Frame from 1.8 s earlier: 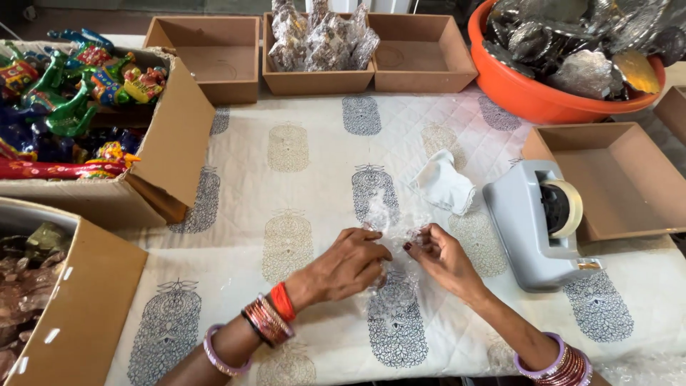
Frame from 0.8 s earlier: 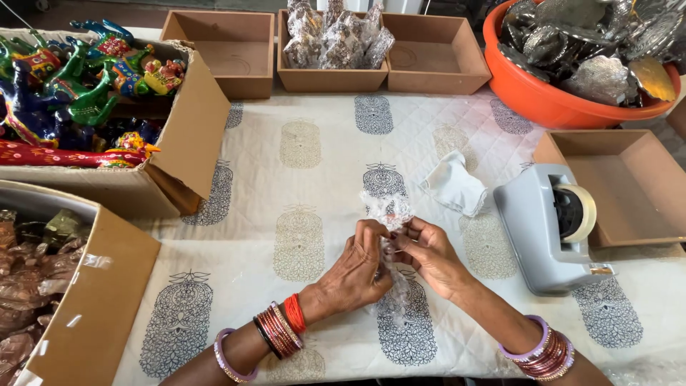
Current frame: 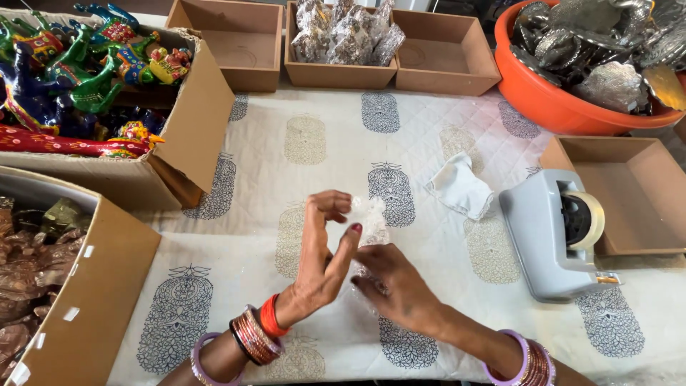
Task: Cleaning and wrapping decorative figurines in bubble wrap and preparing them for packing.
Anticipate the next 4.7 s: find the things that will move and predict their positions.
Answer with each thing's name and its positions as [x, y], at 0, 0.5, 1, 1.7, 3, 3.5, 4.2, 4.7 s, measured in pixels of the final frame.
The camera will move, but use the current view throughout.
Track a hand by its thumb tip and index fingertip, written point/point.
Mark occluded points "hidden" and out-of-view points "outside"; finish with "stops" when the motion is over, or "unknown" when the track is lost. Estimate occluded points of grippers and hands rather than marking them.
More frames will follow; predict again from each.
small figurine in bubble wrap: [368, 231] [373, 250] [375, 249] [370, 238] [387, 223] [393, 214] [397, 218] [398, 217]
left hand: [354, 229]/[348, 205] [365, 260]/[374, 257] [362, 293]/[377, 270] [376, 276]/[378, 270] [371, 268]/[381, 261] [381, 267]/[393, 257] [387, 273]/[403, 263] [393, 269]/[407, 257]
right hand: [359, 278]/[355, 255] [384, 329]/[362, 323] [401, 300]/[390, 287] [397, 243]/[384, 218] [404, 195]/[403, 197] [410, 174]/[415, 170] [398, 217]/[380, 186] [397, 209]/[385, 185]

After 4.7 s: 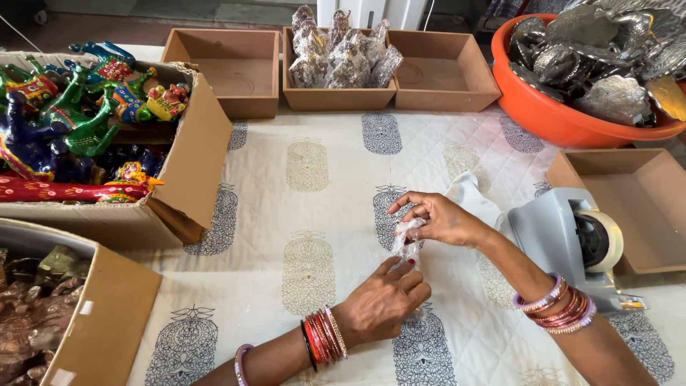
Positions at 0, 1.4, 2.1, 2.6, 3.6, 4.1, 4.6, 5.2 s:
small figurine in bubble wrap: [406, 249] [403, 274] [403, 272] [405, 273] [410, 280] [407, 269] stops
piece of clear tape: hidden hidden hidden hidden [462, 232] [443, 274] [432, 278] [410, 267]
left hand: [404, 306]/[418, 292] [412, 294]/[389, 226] [410, 294]/[396, 233] [415, 297]/[393, 234] [409, 302]/[405, 253] [406, 294]/[418, 272] [411, 301]/[403, 262] [393, 289]/[402, 275]
right hand: [404, 240]/[390, 214] [403, 262]/[398, 248] [408, 253]/[402, 247] [408, 257]/[404, 249] [514, 276]/[521, 285] [464, 271]/[449, 268] [445, 279]/[438, 275] [421, 267]/[415, 263]

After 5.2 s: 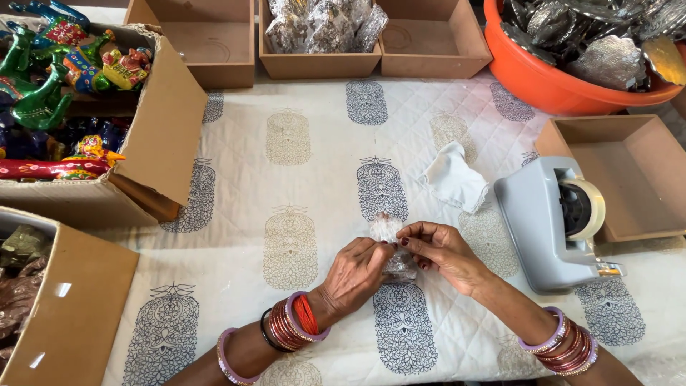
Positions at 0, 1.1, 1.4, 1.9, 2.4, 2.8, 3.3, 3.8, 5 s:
left hand: [378, 266]/[386, 252] [384, 268]/[389, 251] [394, 276]/[392, 256] [393, 278]/[393, 257] [394, 280]/[390, 255] [388, 278]/[391, 255] [389, 276]/[389, 256] [392, 280]/[397, 236] [393, 283]/[388, 246]
right hand: [406, 243]/[400, 240] [417, 243]/[410, 245] [411, 248]/[403, 248] [406, 256]/[398, 247] [403, 258]/[399, 244] [406, 253]/[401, 244] [401, 249]/[401, 221] [401, 233]/[396, 216] [405, 278]/[396, 258]

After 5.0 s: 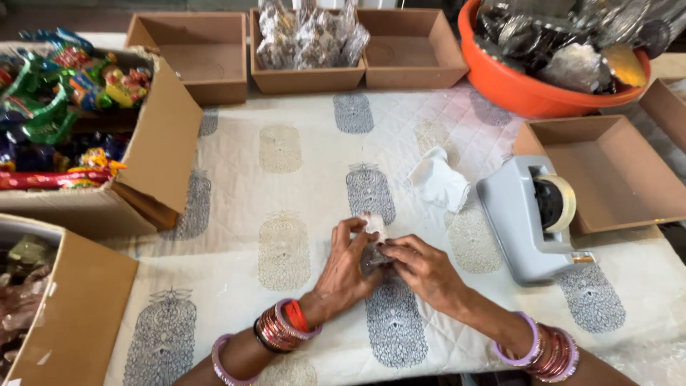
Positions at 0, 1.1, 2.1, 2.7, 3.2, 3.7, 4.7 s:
small figurine in bubble wrap: [374, 242] [342, 225] [339, 200] [333, 202] [349, 203] [327, 190] [341, 194]
left hand: [379, 272]/[372, 238] [352, 229]/[360, 209] [346, 226]/[335, 202] [339, 222]/[330, 201] [354, 233]/[341, 202] [332, 215]/[322, 188] [344, 217]/[325, 171]
right hand: [391, 267]/[381, 249] [353, 240]/[365, 205] [357, 216]/[362, 208] [352, 234]/[349, 196] [366, 219]/[361, 205] [345, 224]/[352, 173] [343, 217]/[341, 192]

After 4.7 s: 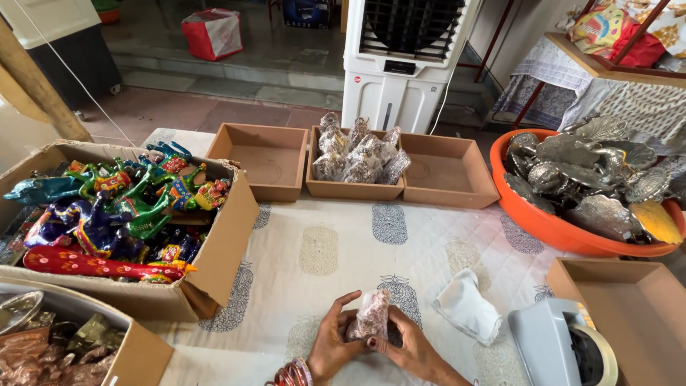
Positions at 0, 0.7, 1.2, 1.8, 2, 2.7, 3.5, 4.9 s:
small figurine in bubble wrap: [371, 317] [365, 309] [366, 312] [357, 296] [357, 296] [373, 286] [428, 181] [420, 190]
shallow brown tray: [446, 169] [441, 163] [450, 194] [457, 219] stops
left hand: [372, 345]/[358, 291] [362, 333]/[355, 291] [363, 335]/[359, 295] [357, 323]/[338, 273] [358, 322]/[337, 273] [359, 316]/[337, 270] [346, 301]/[351, 291] [358, 281]/[357, 269]
right hand: [371, 343]/[371, 312] [429, 192]/[423, 179] [445, 229]/[435, 220] [371, 307]/[365, 272] [363, 314]/[357, 281] [380, 297]/[371, 272] [431, 188]/[436, 168] [484, 198]/[497, 189]

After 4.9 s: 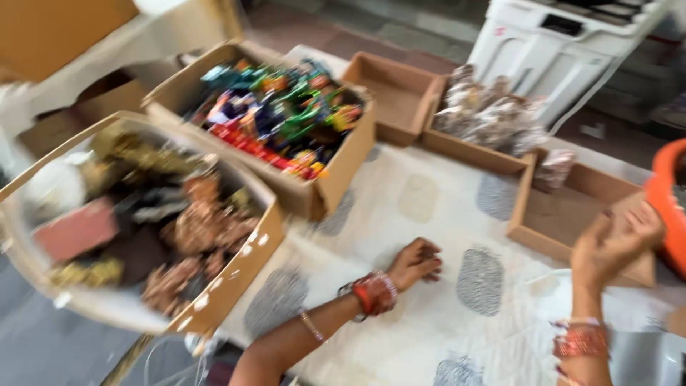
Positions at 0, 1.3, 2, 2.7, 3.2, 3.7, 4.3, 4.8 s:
white cloth: [547, 300] [525, 312] [521, 317] [523, 331] [527, 333] [524, 322] [477, 322] [484, 351]
copper deity figurine: hidden [170, 284] [155, 259] [451, 327] [466, 319] [453, 314] [452, 327] [460, 331]
left hand: [437, 262]/[437, 251] [149, 288]/[178, 251] [124, 233]/[92, 211] [433, 301]/[427, 272] [454, 314]/[442, 293] [445, 318]/[435, 295] [442, 335]/[452, 305] [442, 341]/[449, 312]
right hand: [606, 221]/[629, 216] [526, 319]/[544, 300] [514, 323]/[533, 303] [528, 334]/[537, 312] [511, 328]/[527, 314] [520, 342]/[522, 313] [496, 350]/[479, 318] [493, 356]/[479, 336]

